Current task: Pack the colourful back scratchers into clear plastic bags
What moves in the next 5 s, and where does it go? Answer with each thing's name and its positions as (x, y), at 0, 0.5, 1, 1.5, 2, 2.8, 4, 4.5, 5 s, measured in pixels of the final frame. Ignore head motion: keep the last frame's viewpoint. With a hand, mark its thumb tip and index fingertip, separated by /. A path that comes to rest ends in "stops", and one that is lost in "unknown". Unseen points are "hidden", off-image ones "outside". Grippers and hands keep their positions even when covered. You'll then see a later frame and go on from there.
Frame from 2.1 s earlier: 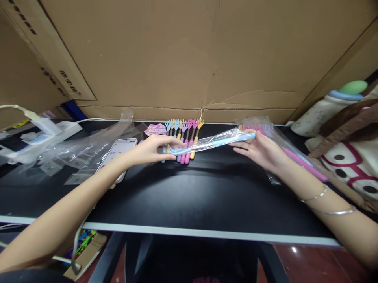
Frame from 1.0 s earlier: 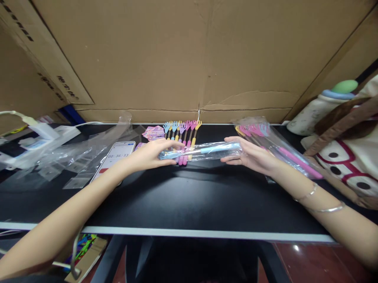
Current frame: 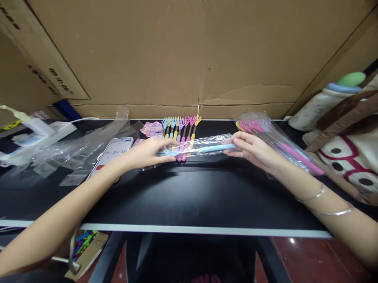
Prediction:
blue back scratcher: (198, 150) (197, 152) (196, 150) (197, 147) (197, 146) (197, 149) (212, 154) (213, 161) (209, 150)
clear plastic bag: (191, 149) (187, 153) (188, 150) (189, 148) (189, 147) (189, 152) (212, 159) (213, 161) (209, 148)
left hand: (176, 158)/(178, 146) (175, 157)/(175, 159) (172, 152)/(174, 153) (173, 150)/(174, 151) (175, 151)/(174, 152) (176, 164)/(177, 159) (201, 125)/(204, 129) (208, 142)/(213, 138) (206, 177)/(199, 168)
right hand: (232, 139)/(233, 142) (230, 139)/(231, 141) (228, 140)/(235, 139) (234, 137)/(240, 133) (234, 136)/(237, 131) (234, 137)/(237, 130) (227, 187)/(225, 184) (218, 188)/(212, 185) (215, 171)/(210, 173)

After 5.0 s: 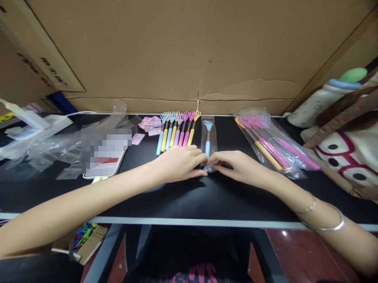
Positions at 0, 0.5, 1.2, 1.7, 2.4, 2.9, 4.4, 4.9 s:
clear plastic bag: (209, 143) (209, 143) (210, 141) (213, 141) (211, 138) stops
left hand: (205, 172)/(198, 163) (204, 172)/(198, 169) (204, 161)/(202, 161) (205, 160)/(207, 159) (205, 161)/(207, 159) stops
right hand: (214, 166)/(209, 168) (213, 172)/(217, 173) (215, 163)/(221, 165) (217, 164)/(219, 162) (221, 161)/(218, 161) (227, 167)/(216, 162) (227, 168)/(215, 159) (230, 170)/(215, 160)

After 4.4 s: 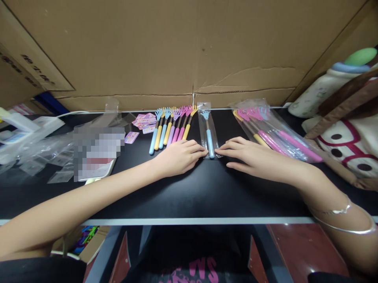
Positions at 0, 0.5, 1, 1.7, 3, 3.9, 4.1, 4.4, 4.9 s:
blue back scratcher: (209, 134) (209, 134) (209, 134) (209, 134) (209, 134) (209, 131) (208, 129) (213, 130) (219, 133)
clear plastic bag: (209, 131) (209, 131) (209, 131) (209, 131) (209, 131) (210, 128) (208, 126) (215, 128) (220, 131)
left hand: (200, 158)/(206, 154) (199, 160)/(206, 153) (199, 161)/(206, 153) (199, 160)/(207, 152) (207, 152)/(197, 147) (207, 145)/(205, 148) (205, 139)/(203, 144) (207, 132)/(206, 141) (208, 151)/(214, 144)
right hand: (225, 163)/(212, 154) (228, 166)/(213, 156) (230, 171)/(216, 154) (226, 172)/(214, 152) (221, 167)/(212, 154) (218, 168)/(207, 153) (212, 163)/(204, 150) (212, 145)/(198, 148) (214, 140)/(207, 146)

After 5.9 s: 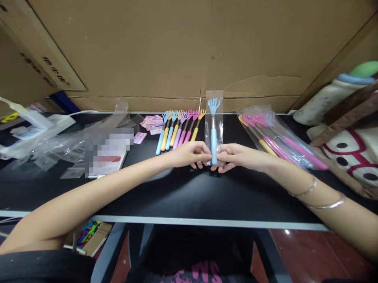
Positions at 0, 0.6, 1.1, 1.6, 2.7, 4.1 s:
blue back scratcher: (214, 132) (213, 132) (211, 136) (216, 134) (285, 129) (279, 135)
clear plastic bag: (214, 128) (215, 129) (211, 134) (216, 131) (281, 125) (277, 131)
left hand: (213, 157)/(208, 158) (214, 158)/(206, 151) (218, 159)/(205, 146) (216, 154)/(211, 141) (300, 150)/(304, 149) (183, 163)/(187, 162)
right hand: (213, 156)/(211, 160) (212, 156)/(215, 150) (213, 155)/(217, 140) (220, 151)/(220, 139) (314, 146)/(306, 145) (222, 157)/(220, 161)

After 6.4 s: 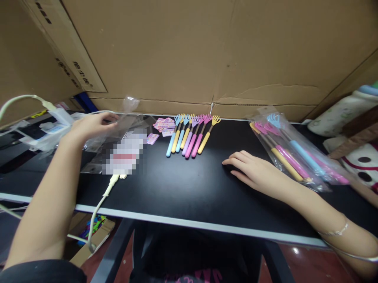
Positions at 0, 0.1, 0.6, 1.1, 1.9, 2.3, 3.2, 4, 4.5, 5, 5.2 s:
empty clear plastic bag: (112, 126) (112, 120) (173, 93) (239, 157) (241, 147) (247, 146) (240, 147) (210, 139) (207, 136) stops
left hand: (121, 123)/(118, 120) (118, 120)/(115, 116) (161, 121)/(166, 111) (202, 171)/(212, 157) (197, 164)/(197, 163) (197, 160)/(197, 163) (198, 157)/(195, 156) (176, 131)/(176, 131) (172, 123)/(171, 123) (168, 117)/(168, 117) (167, 114)/(172, 113)
right hand: (232, 169)/(225, 167) (232, 169)/(225, 167) (232, 162)/(227, 160) (249, 146)/(240, 148) (262, 134)/(256, 136) (268, 131)/(262, 132) (255, 137)/(251, 136) (257, 139)/(263, 137) (254, 141)/(255, 138) (256, 142)/(260, 138) (256, 141)/(261, 138)

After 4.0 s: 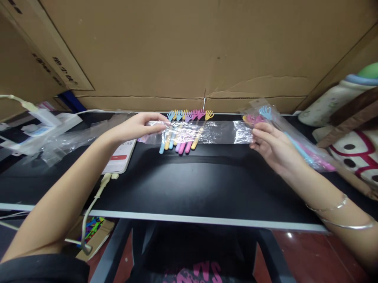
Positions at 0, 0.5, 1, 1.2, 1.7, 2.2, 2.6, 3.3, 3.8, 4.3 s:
empty clear plastic bag: (201, 133) (198, 130) (200, 129) (200, 130) (206, 139) (192, 147) (187, 145) (195, 135) (203, 136) (201, 134)
left hand: (168, 128)/(168, 127) (163, 120)/(163, 119) (159, 114)/(160, 113) (157, 110)/(163, 109) (220, 150)/(232, 129) (233, 155)/(233, 133) (229, 150)/(232, 135) (223, 143)/(226, 127) (217, 142)/(219, 126) (199, 141)/(206, 126)
right hand: (249, 131)/(255, 129) (246, 134)/(247, 130) (247, 134)/(252, 130) (248, 133)/(253, 130) (244, 137)/(250, 132) (238, 141)/(241, 134) (233, 140)/(229, 141) (241, 135)/(228, 141) (249, 130)/(231, 133) (252, 129)/(232, 130)

